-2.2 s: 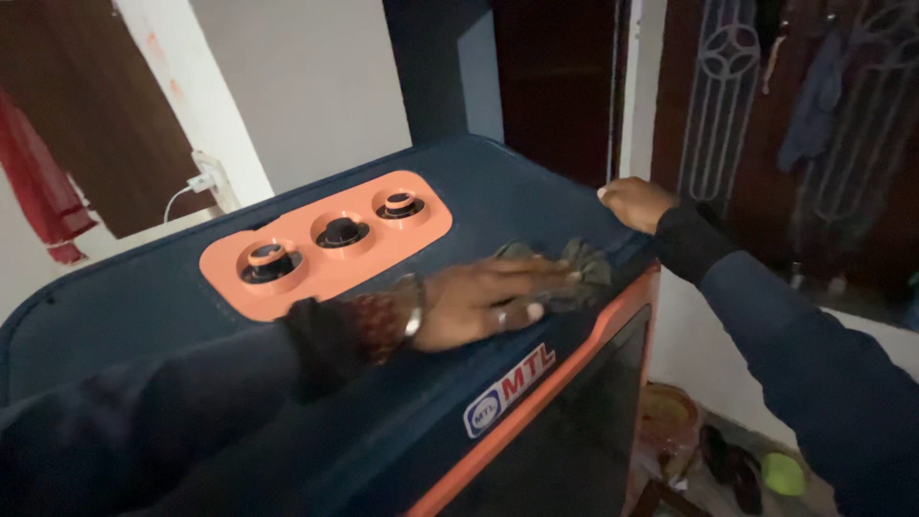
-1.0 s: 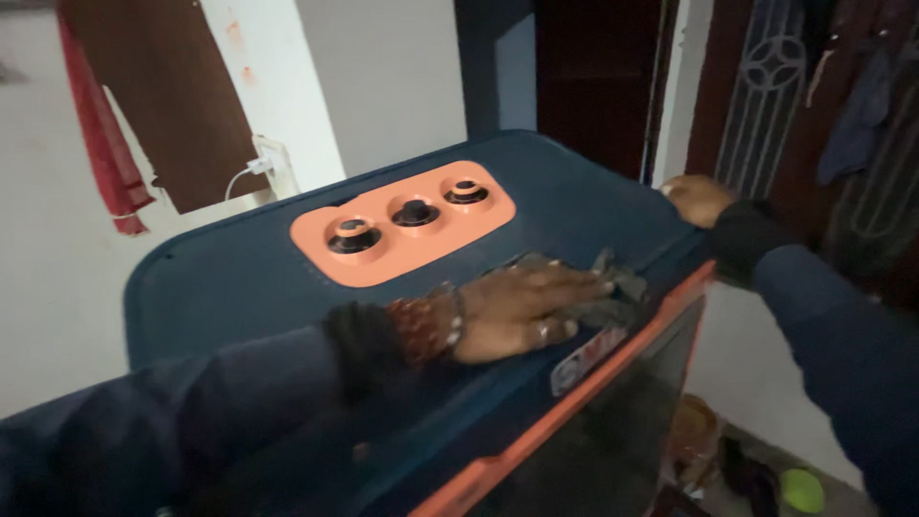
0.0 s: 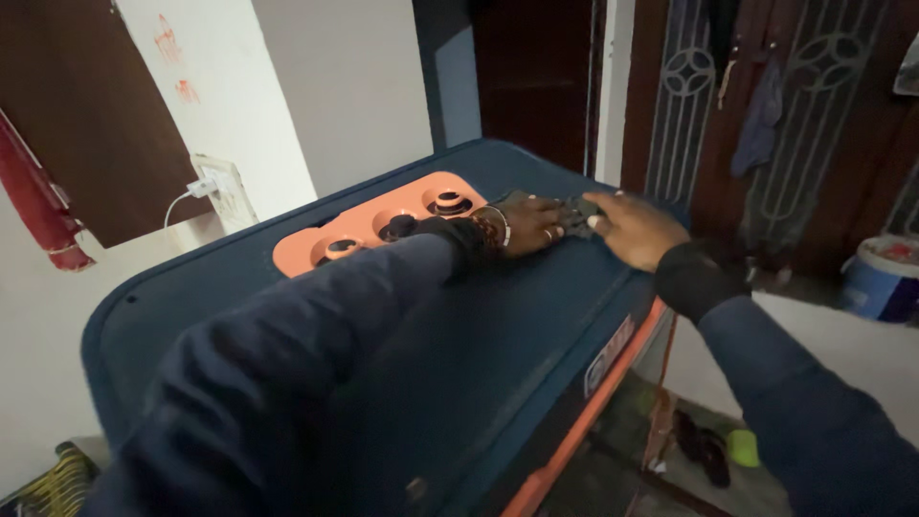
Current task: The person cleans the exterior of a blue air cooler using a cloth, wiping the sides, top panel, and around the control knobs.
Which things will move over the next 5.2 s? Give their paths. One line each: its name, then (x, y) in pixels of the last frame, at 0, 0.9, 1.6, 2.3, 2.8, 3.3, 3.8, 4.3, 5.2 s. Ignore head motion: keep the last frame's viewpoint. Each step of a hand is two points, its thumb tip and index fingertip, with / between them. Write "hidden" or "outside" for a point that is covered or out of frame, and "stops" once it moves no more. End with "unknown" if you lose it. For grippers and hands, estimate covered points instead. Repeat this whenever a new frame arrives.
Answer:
grey cleaning cloth: (566, 217) (521, 311) (560, 241) (484, 312) (513, 226) (450, 383) (521, 243) (521, 262) (520, 303)
left hand: (561, 230)/(575, 211) (489, 332)/(521, 303) (557, 261)/(562, 238) (440, 232)/(450, 219) (450, 238)/(462, 221) (459, 243)/(472, 229) (446, 227)/(459, 220) (435, 211)/(452, 202) (452, 288)/(466, 285)
right hand: (593, 221)/(591, 194) (598, 227)/(586, 219) (585, 230)/(584, 212) (486, 300)/(476, 274) (521, 225)/(516, 202) (447, 374)/(424, 337) (531, 246)/(508, 221) (428, 273)/(435, 263) (523, 291)/(504, 261)

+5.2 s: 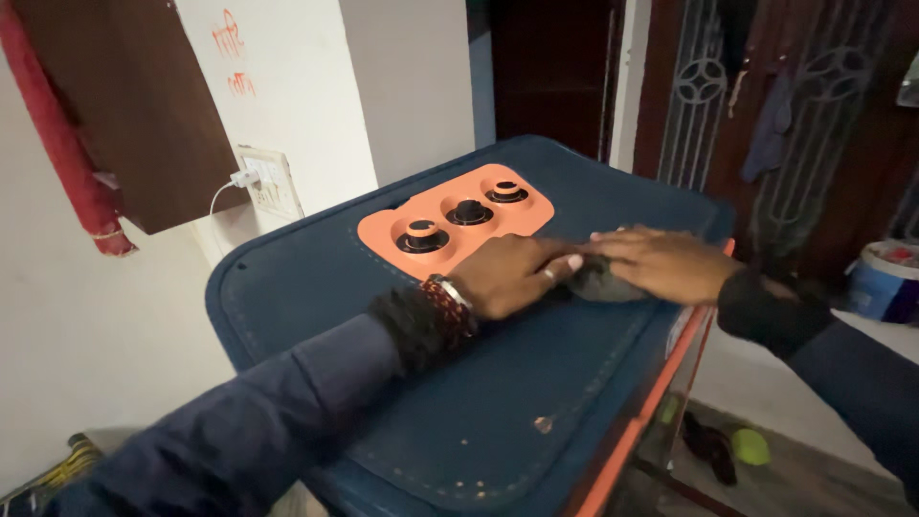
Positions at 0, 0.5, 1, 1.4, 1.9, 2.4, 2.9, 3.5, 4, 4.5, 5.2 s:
grey cleaning cloth: (603, 280) (644, 213) (628, 192) (655, 206) (627, 400) (686, 306) (708, 239) (699, 239) (684, 213) (668, 209) (668, 198)
left hand: (571, 255)/(571, 257) (643, 254)/(609, 256) (614, 239)/(597, 243) (585, 235)/(593, 226) (595, 220)/(604, 219) (658, 228)/(657, 218) (681, 240)/(670, 221) (685, 236)/(664, 211) (639, 215)/(597, 208) (603, 188)/(581, 205) (613, 186)/(595, 187)
right hand: (610, 267)/(584, 241) (661, 205)/(636, 192) (650, 183)/(630, 175) (677, 193)/(651, 186) (640, 384)/(613, 344) (662, 318)/(678, 263) (699, 236)/(703, 206) (706, 245)/(706, 198) (696, 214)/(686, 185) (664, 191)/(649, 184) (684, 174)/(635, 175)

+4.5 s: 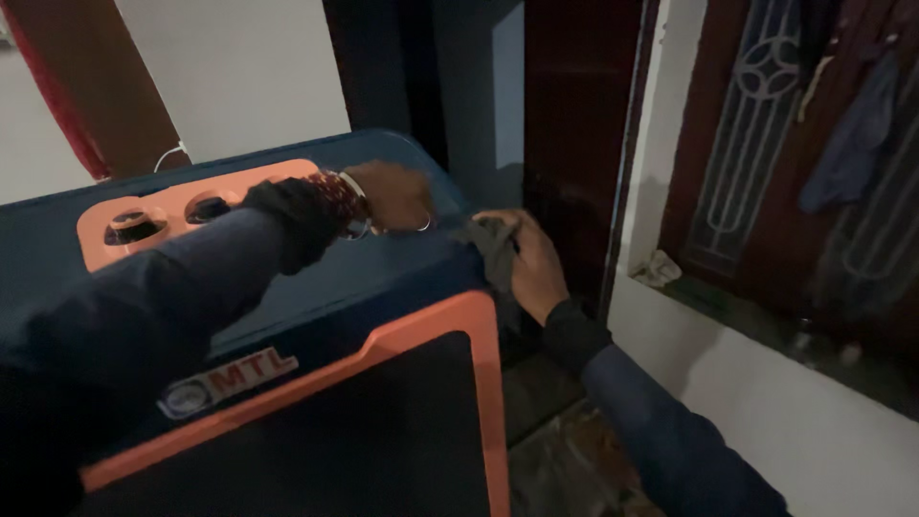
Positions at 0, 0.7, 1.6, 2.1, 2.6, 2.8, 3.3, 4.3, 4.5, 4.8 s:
grey cleaning cloth: (494, 256) (495, 242) (428, 217) (475, 303) (482, 297) (485, 295) (491, 289) (451, 216) (482, 241) (519, 286)
left hand: (425, 214)/(400, 228) (444, 213)/(438, 208) (453, 198)/(435, 172) (450, 198)/(433, 168) (443, 206)/(433, 169) (441, 210)/(432, 171) (449, 188)/(437, 160) (453, 143)/(418, 130) (481, 152)/(446, 147) (498, 242)/(476, 244)
right hand: (489, 232)/(478, 220) (511, 216)/(474, 204) (420, 209)/(409, 206) (482, 281)/(465, 250) (435, 229)/(420, 216) (437, 228)/(419, 219) (498, 266)/(467, 243) (448, 182)/(431, 175) (487, 210)/(458, 199) (516, 285)/(517, 219)

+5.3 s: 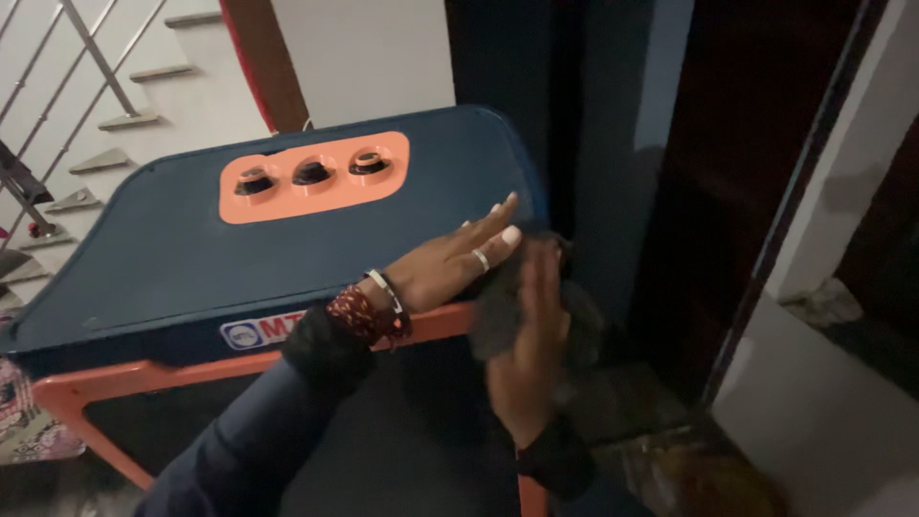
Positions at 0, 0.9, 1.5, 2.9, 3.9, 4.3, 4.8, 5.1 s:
grey cleaning cloth: (514, 313) (531, 369) (577, 346) (503, 192) (530, 256) (517, 338) (547, 355) (530, 280)
left hand: (503, 245)/(504, 202) (533, 268)/(518, 199) (530, 251)/(505, 211) (499, 230)/(488, 215) (487, 207)/(473, 215) (500, 206)/(477, 244) (516, 216)/(495, 249) (511, 250)/(499, 238)
right hand: (495, 310)/(530, 263) (522, 352)/(527, 326) (585, 351)/(583, 349) (510, 192)/(501, 198) (508, 289)/(515, 240) (504, 356)/(511, 330) (544, 379)/(540, 352) (517, 321)/(505, 285)

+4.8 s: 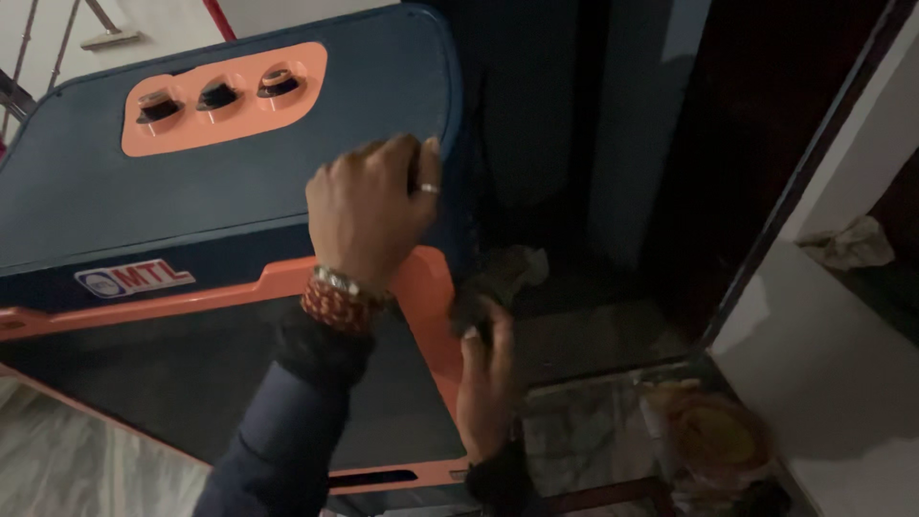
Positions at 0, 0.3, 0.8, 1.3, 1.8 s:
grey cleaning cloth: (481, 299) (460, 216) (478, 317) (449, 273) (394, 129)
left hand: (430, 139)/(411, 179) (421, 182)/(412, 165) (404, 163)/(400, 146) (396, 169)/(397, 154) (372, 177)/(368, 165)
right hand: (472, 325)/(477, 294) (439, 263)/(433, 220) (415, 250)/(419, 215) (392, 329)/(412, 272) (398, 155)/(382, 134)

